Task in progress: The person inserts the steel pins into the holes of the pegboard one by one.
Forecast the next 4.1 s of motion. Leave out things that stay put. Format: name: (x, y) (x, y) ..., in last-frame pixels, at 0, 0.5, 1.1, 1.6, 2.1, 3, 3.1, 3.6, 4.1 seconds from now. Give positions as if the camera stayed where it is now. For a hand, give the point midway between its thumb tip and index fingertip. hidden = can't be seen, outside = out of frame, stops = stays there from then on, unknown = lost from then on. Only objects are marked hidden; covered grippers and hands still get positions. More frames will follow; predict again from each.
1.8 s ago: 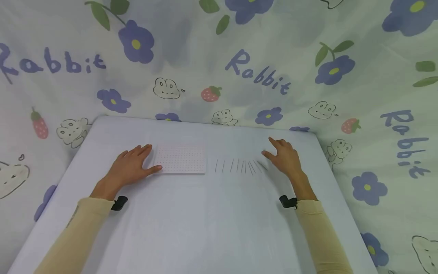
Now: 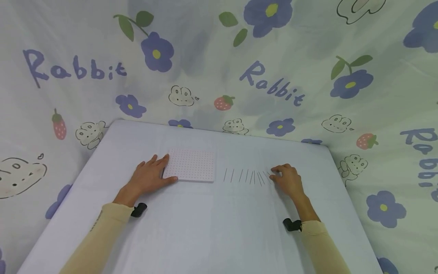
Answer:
thin steel pin: (270, 175) (270, 175) (270, 175) (269, 174) (269, 174) (266, 169) (263, 166) (243, 151) (226, 147)
right hand: (266, 174) (266, 174) (266, 174) (265, 176) (266, 176) (261, 168) (258, 165) (237, 148) (220, 144)

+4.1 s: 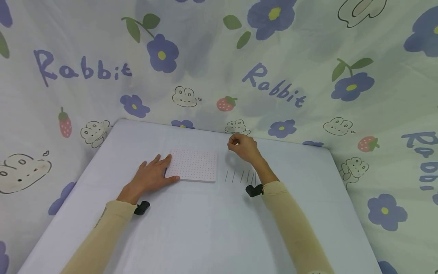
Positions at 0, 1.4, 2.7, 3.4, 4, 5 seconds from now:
thin steel pin: (228, 148) (209, 153) stops
right hand: (222, 144) (202, 148) (201, 152) (202, 152) (223, 144) (251, 147)

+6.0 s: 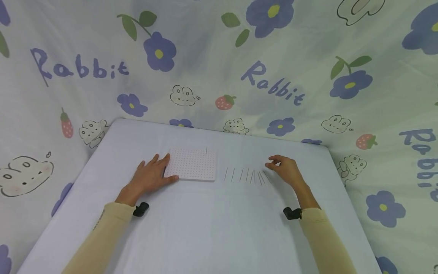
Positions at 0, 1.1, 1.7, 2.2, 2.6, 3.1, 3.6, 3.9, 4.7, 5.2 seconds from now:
thin steel pin: (266, 177) (266, 177) (266, 177) (266, 177) (266, 176) (266, 176) (266, 176) (266, 176) (263, 171) (251, 163)
right hand: (261, 163) (260, 175) (261, 175) (262, 176) (263, 175) (263, 176) (263, 177) (263, 176) (260, 168) (247, 159)

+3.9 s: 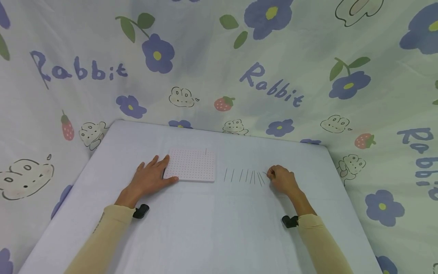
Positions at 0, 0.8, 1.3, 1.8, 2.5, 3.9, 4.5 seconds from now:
thin steel pin: (266, 177) (263, 172) (251, 164) (230, 159) (212, 156) (206, 156) (206, 156)
right hand: (263, 177) (259, 168) (246, 160) (224, 156) (204, 153) (198, 155) (198, 153)

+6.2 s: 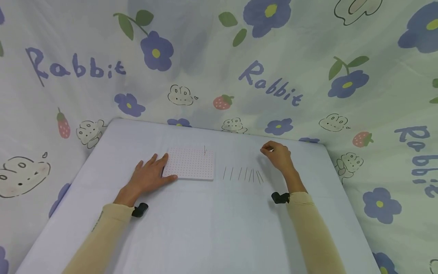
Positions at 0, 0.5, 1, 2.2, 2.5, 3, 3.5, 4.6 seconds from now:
right hand: (256, 149) (262, 152) (267, 157) (261, 167) (258, 169) (255, 172) stops

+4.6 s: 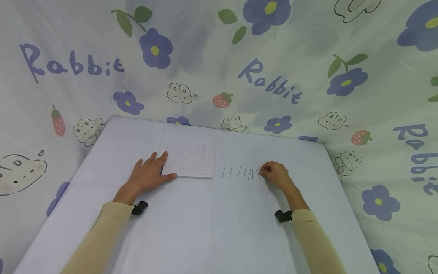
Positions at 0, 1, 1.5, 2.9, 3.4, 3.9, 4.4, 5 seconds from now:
thin steel pin: (259, 173) (259, 171) (257, 169) (227, 152) (215, 152) (209, 154) (206, 156) (204, 156)
right hand: (254, 172) (256, 173) (253, 170) (220, 147) (208, 146) (202, 149) (198, 151) (196, 153)

